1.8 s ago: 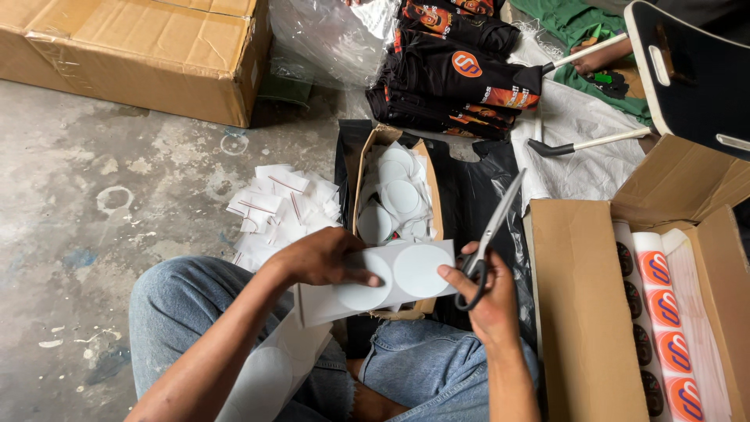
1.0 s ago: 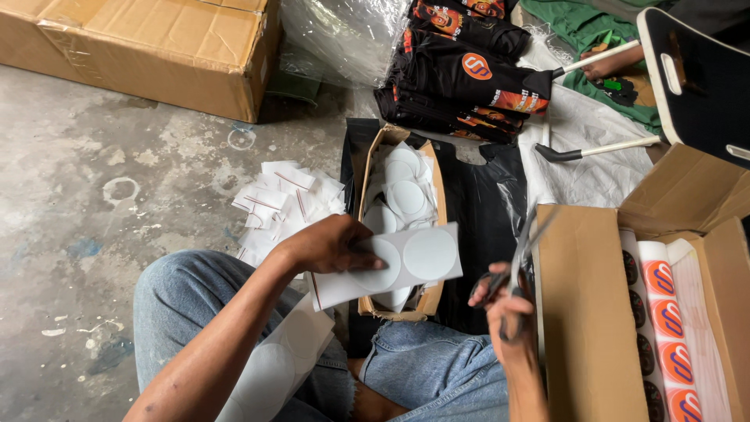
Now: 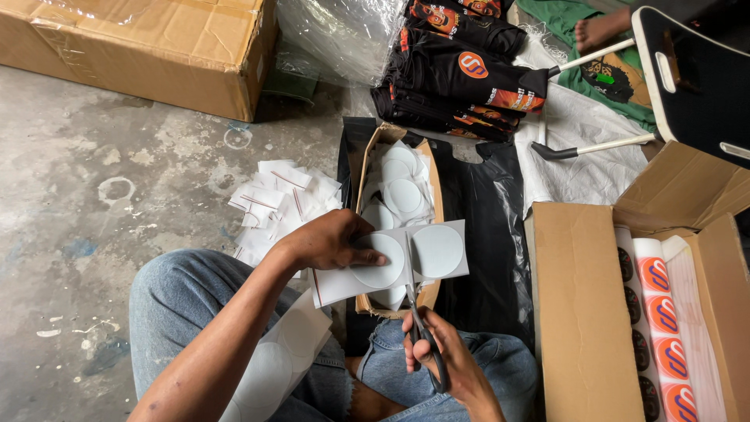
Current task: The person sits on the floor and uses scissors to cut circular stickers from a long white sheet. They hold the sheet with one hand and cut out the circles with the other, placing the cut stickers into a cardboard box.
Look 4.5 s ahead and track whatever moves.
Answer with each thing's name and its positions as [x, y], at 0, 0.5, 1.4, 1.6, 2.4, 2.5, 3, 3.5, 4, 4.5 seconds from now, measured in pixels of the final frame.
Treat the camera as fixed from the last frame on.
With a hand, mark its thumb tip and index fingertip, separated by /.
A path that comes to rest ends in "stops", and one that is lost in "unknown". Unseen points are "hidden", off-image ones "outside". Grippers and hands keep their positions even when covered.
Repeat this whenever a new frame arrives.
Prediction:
black-handled scissors: [416, 316] [418, 314] [461, 263] [492, 263] [494, 262] [501, 275] [418, 301] [416, 302] [419, 301] [415, 306]
short white sticker strip: [389, 264] [365, 265] [388, 285] [418, 268] [419, 261] [412, 241] [437, 247] [431, 246] [433, 248] [427, 247]
left hand: [386, 264]/[364, 261] [388, 266]/[365, 266] [409, 281]/[385, 272] [386, 264]/[375, 264] [387, 252]/[382, 263] [379, 234]/[375, 246] [405, 239]/[397, 249] stops
right hand: [419, 344]/[403, 334] [419, 351]/[406, 333] [425, 289]/[441, 275] [453, 282]/[468, 267] [458, 283]/[476, 268] [506, 276]/[484, 279] [423, 329]/[396, 314] [414, 324]/[397, 315] [421, 326]/[397, 313] [394, 324]/[398, 320]

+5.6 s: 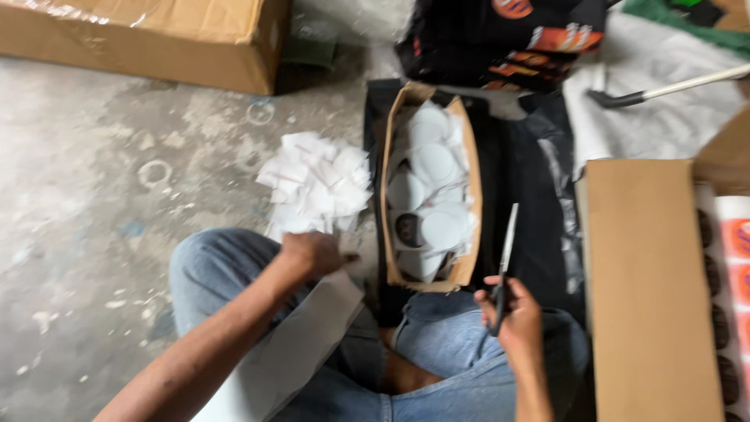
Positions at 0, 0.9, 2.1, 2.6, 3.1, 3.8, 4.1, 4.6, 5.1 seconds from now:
black-handled scissors: [504, 275] [426, 277] [437, 268] [515, 225] [514, 223] [586, 190] [603, 182] [589, 180] [618, 164]
long white sticker strip: [287, 349] [285, 348] [289, 372] [329, 345] [326, 346] [348, 346] [364, 333] [360, 334] [369, 313]
left hand: [364, 256]/[335, 237] [339, 264]/[340, 263] [368, 316]/[367, 274] [344, 349]/[322, 343] [342, 354]/[341, 338] [294, 407]/[286, 395] [255, 413]/[244, 406] [247, 421]/[252, 402] outside
right hand: [477, 294]/[486, 284] [393, 312]/[408, 287] [411, 300]/[421, 274] [479, 276]/[497, 244] [485, 273]/[496, 240] [532, 242]/[559, 212] [548, 233]/[579, 202] [540, 233]/[568, 200] [568, 216]/[595, 186]

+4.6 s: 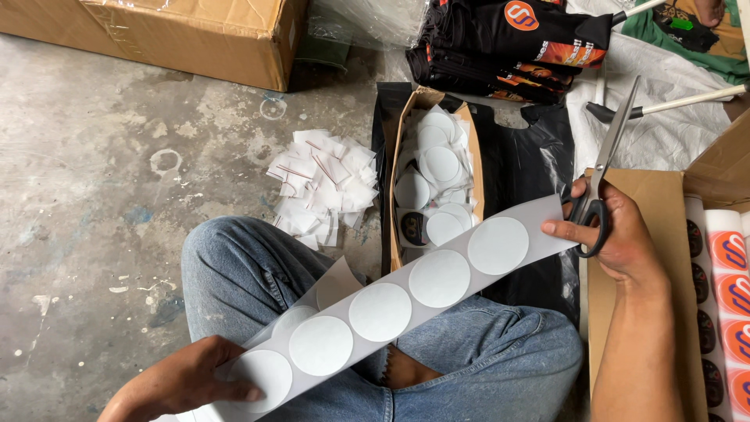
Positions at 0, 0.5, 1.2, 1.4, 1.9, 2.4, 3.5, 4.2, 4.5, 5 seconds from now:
black-handled scissors: [596, 181] [624, 166] [560, 167] [583, 163] [577, 170] [558, 177] [428, 246] [415, 234] [395, 223] [390, 212]
long white sticker strip: [380, 312] [389, 295] [355, 299] [374, 302] [371, 307] [358, 311] [294, 267] [275, 265] [263, 270] [261, 269]
left hand: [258, 398]/[263, 382] [195, 413]/[190, 417] [400, 242]/[385, 208] [446, 249]/[430, 257] [434, 263]/[418, 275] [421, 267]/[411, 274] [327, 221]/[287, 244] [312, 226]/[270, 248] [287, 225]/[282, 241] [288, 225]/[281, 241]
right hand: [547, 230]/[575, 199] [574, 215]/[601, 187] [516, 226]/[540, 190] [537, 224]/[559, 187] [531, 229]/[554, 193] [518, 235]/[538, 199] [428, 284]/[419, 263] [405, 266]/[412, 256] [376, 244]/[386, 234] [371, 233]/[379, 224]

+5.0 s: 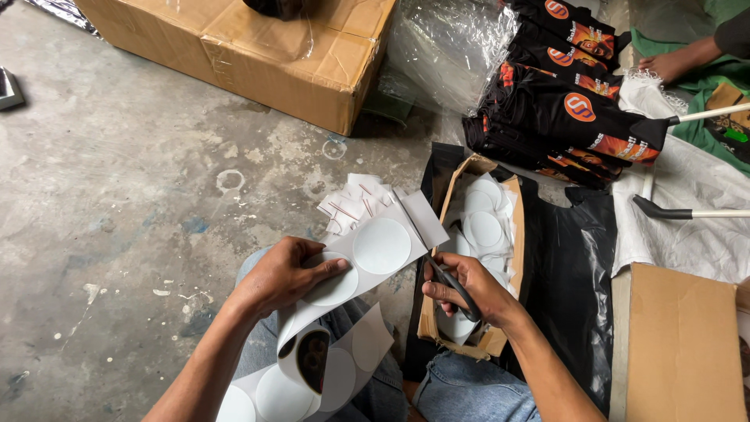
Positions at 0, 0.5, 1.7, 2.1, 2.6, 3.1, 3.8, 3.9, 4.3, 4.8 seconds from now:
black-handled scissors: [438, 270] [485, 251] [508, 365] [508, 360] [501, 359] [502, 356] [536, 315] [532, 315] [561, 335] outside
long white sticker strip: [309, 302] [329, 304] [394, 335] [394, 337] [396, 336] [377, 346] [371, 344] [375, 346] [367, 346] [376, 342]
left hand: [342, 265]/[332, 279] [366, 263]/[348, 277] [473, 292]/[425, 291] [476, 292]/[435, 295] [474, 290]/[434, 291] [479, 303]/[435, 300] [491, 315]/[453, 310] [495, 324]/[453, 315] [443, 319]/[421, 317] [460, 316]/[435, 313]
right hand: [418, 287]/[424, 279] [484, 283]/[463, 253] [511, 406]/[484, 379] [531, 409]/[484, 375] [485, 390]/[490, 384] [490, 384]/[487, 376] [497, 338]/[510, 314] [491, 334]/[507, 315] [532, 355]/[561, 332] outside

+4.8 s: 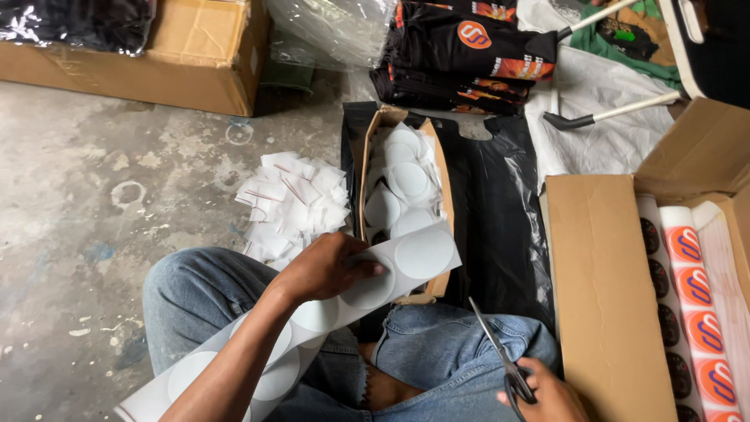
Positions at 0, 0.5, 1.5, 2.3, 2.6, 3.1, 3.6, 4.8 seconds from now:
black-handled scissors: [506, 361] [476, 356] [433, 329] [431, 326] [431, 325] [431, 321] [429, 310] [452, 254]
long white sticker strip: [302, 321] [307, 324] [306, 330] [306, 329] [307, 328] [282, 336] [302, 321] [299, 320]
left hand: [382, 271]/[357, 275] [394, 269]/[366, 275] [401, 270]/[359, 275] [401, 270]/[365, 274] [400, 267]/[356, 271] [399, 265]/[362, 271] [402, 259]/[366, 259] [415, 274]/[379, 270]
right hand: [499, 400]/[519, 364] [486, 365]/[465, 367] [429, 359]/[422, 341] [444, 364]/[420, 341] [444, 338]/[420, 344] [429, 364]/[424, 345] [419, 341]/[418, 326] [423, 281]/[431, 256]

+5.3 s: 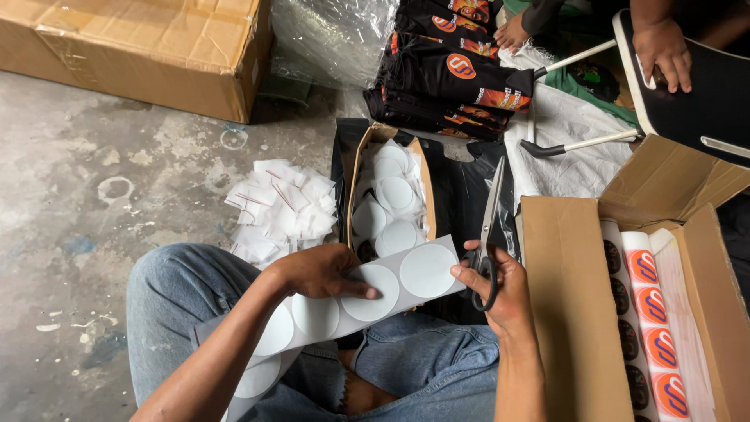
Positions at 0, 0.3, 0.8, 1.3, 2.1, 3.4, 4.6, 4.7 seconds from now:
black-handled scissors: [485, 246] [496, 242] [502, 238] [472, 309] [424, 310] [422, 295] [527, 231] [526, 232]
long white sticker strip: [322, 312] [327, 305] [334, 294] [321, 257] [330, 262] [320, 268] [327, 281] [327, 281]
left hand: [372, 293]/[358, 297] [379, 282]/[364, 288] [382, 273]/[365, 278] [376, 236]/[357, 238] [390, 242]/[363, 245] [395, 247]/[362, 250] [385, 261]/[357, 262] [383, 262]/[358, 262]
right hand: [452, 270]/[468, 245] [461, 266]/[476, 242] [466, 260]/[482, 239] [464, 328]/[444, 306] [429, 331]/[404, 321] [406, 309]/[408, 309] [478, 255]/[503, 237] [477, 256]/[502, 238]

